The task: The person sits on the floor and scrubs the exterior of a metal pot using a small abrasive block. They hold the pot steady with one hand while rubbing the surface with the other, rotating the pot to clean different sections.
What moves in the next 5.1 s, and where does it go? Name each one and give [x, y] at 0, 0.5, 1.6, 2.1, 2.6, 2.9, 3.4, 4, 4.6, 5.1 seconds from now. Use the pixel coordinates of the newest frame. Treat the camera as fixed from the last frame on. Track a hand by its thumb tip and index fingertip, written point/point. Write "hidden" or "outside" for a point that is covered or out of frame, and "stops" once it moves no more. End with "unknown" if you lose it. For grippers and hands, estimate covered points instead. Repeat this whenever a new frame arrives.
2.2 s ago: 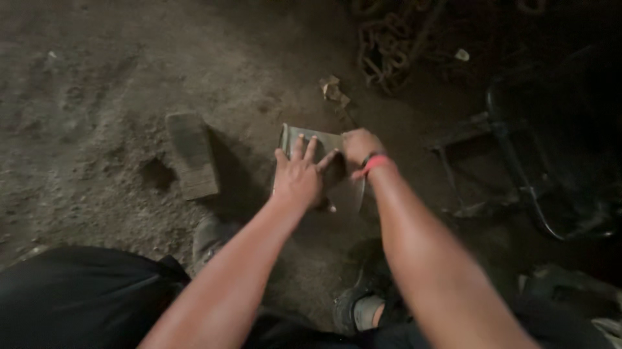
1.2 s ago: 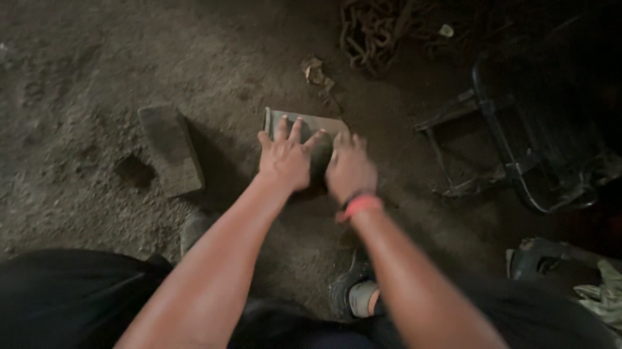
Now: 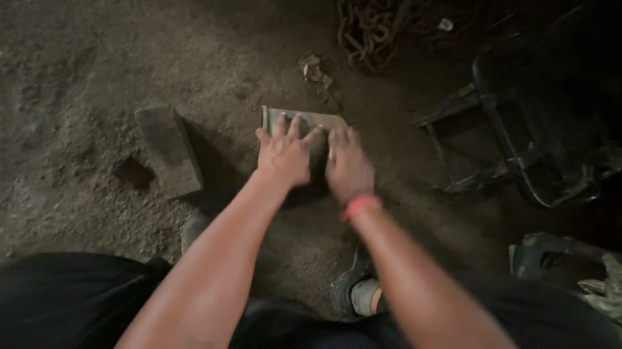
small abrasive block: [350, 158] [350, 155] [353, 157] [346, 130] [347, 131] [347, 132] [333, 147] [327, 142] [337, 146] hidden
left hand: [308, 171]/[320, 123] [306, 174]/[318, 125] [311, 171]/[317, 118] [305, 168]/[314, 118] [315, 179]/[311, 122] [305, 169]/[313, 121] [300, 164]/[309, 116] [296, 160]/[299, 115] [305, 173]/[308, 122] [311, 180]/[305, 119]
right hand: [337, 153]/[333, 135] [338, 163]/[335, 141] [339, 170]/[336, 148] [330, 144]/[331, 130] [330, 121]/[331, 126] [336, 144]/[336, 124] [330, 168]/[323, 141] [325, 159]/[319, 136] [336, 171]/[328, 144] [327, 183]/[330, 154]

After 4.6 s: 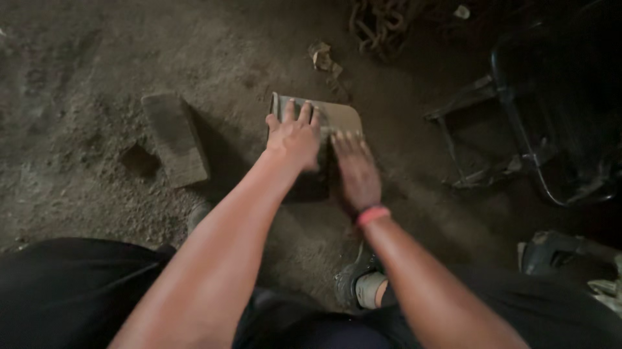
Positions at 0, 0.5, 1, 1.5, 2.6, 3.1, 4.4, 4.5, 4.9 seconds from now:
small abrasive block: [344, 138] hidden hidden hidden hidden [344, 140] hidden hidden [353, 152]
left hand: [310, 165]/[315, 112] [316, 172]/[312, 108] [311, 157]/[314, 109] [318, 190]/[318, 120] [309, 175]/[314, 115] [310, 173]/[314, 110] [316, 171]/[318, 107] stops
right hand: [343, 164]/[335, 135] [333, 176]/[337, 146] [326, 124]/[324, 109] [324, 107]/[324, 108] [332, 117]/[333, 108] [334, 170]/[332, 142] [338, 138]/[337, 115] [334, 106]/[335, 102] [342, 175]/[343, 150]

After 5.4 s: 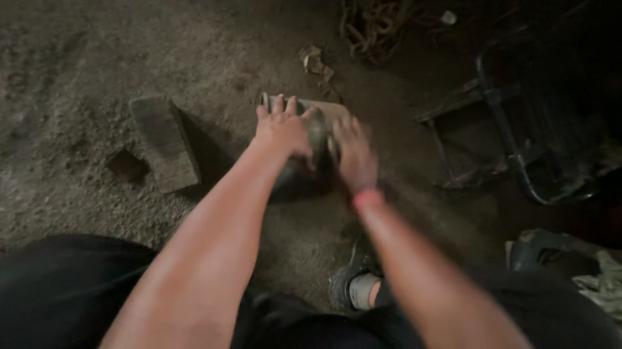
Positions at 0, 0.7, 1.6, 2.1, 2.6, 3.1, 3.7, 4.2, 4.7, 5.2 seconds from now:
metal pot: [305, 147] [305, 144] [310, 127] [313, 132] [327, 134] [334, 137] [298, 151] [301, 145] [303, 136] [303, 137]
small abrasive block: hidden hidden [357, 139] [354, 142] [370, 145] [376, 132] [360, 152] [362, 140] [332, 117] [335, 139]
left hand: [308, 168]/[313, 107] [308, 161]/[314, 99] [304, 142]/[258, 85] [324, 115]/[284, 82] [417, 47]/[392, 43] [378, 83]/[368, 71] [306, 173]/[292, 106] [308, 170]/[294, 102] [295, 113]/[261, 81] [285, 98]/[266, 109]
right hand: [330, 139]/[335, 118] [337, 146]/[344, 124] [354, 142]/[359, 130] [345, 142]/[353, 134] [362, 150]/[370, 143] [371, 131]/[372, 122] [365, 144]/[366, 131] [366, 131]/[367, 118] [324, 124]/[329, 107] [314, 157]/[323, 132]

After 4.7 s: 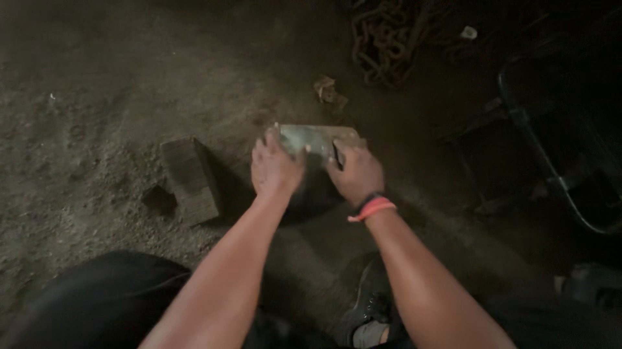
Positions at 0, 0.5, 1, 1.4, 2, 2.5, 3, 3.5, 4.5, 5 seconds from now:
small abrasive block: [343, 152] [347, 174] hidden hidden hidden [341, 183] hidden hidden [354, 185] hidden
left hand: [306, 152]/[273, 126] [298, 138]/[281, 149] [296, 139]/[279, 147] [300, 148]/[282, 158] [295, 149]/[278, 159] [297, 136]/[280, 146] [292, 136]/[278, 145] stops
right hand: [336, 160]/[340, 142] [328, 192]/[335, 167] [319, 188]/[326, 164] [329, 128]/[331, 133] [322, 137]/[328, 136] [325, 202]/[329, 175] [330, 187]/[321, 160] [320, 129]/[327, 127] [338, 203]/[347, 180] [340, 149]/[344, 139]

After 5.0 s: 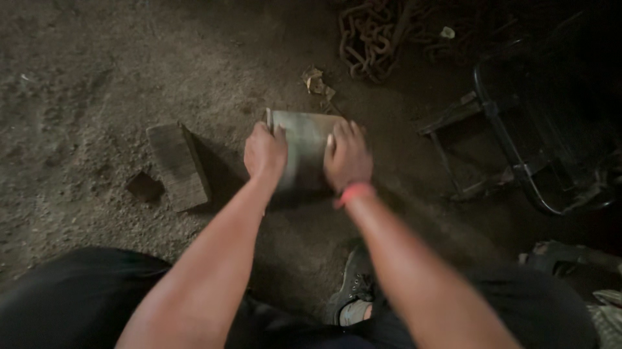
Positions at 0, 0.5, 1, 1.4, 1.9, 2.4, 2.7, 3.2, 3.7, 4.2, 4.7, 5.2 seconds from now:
left hand: [281, 124]/[270, 134] [284, 142]/[270, 151] [287, 120]/[275, 129] [280, 130]/[269, 138] [284, 126]/[274, 134] [280, 122]/[271, 132] [285, 139]/[268, 149] [290, 124]/[277, 134] [278, 119]/[267, 130] [287, 126]/[276, 135] [288, 134]/[277, 145] [288, 114]/[277, 123]
right hand: [332, 137]/[336, 128] [334, 129]/[336, 127] [337, 170]/[343, 153] [331, 134]/[334, 126] [339, 114]/[340, 117] [331, 180]/[339, 160] [329, 126]/[332, 125] [330, 164]/[340, 141] [311, 181]/[314, 153] [308, 125]/[316, 118] [316, 137]/[324, 128] [317, 185]/[326, 160]

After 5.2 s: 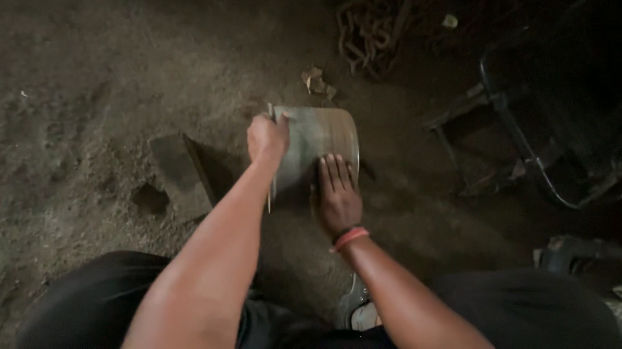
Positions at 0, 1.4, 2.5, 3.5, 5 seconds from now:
metal pot: [314, 156] [312, 158] [311, 154] [314, 156] [310, 138]
left hand: [286, 117]/[275, 126] [284, 113]/[274, 123] [284, 123]/[275, 135] [285, 112]/[276, 121] [311, 130]/[272, 92]
right hand: [317, 187]/[324, 161] [321, 182]/[326, 158] [313, 121]/[319, 112] [325, 170]/[325, 145] [322, 159]/[322, 129]

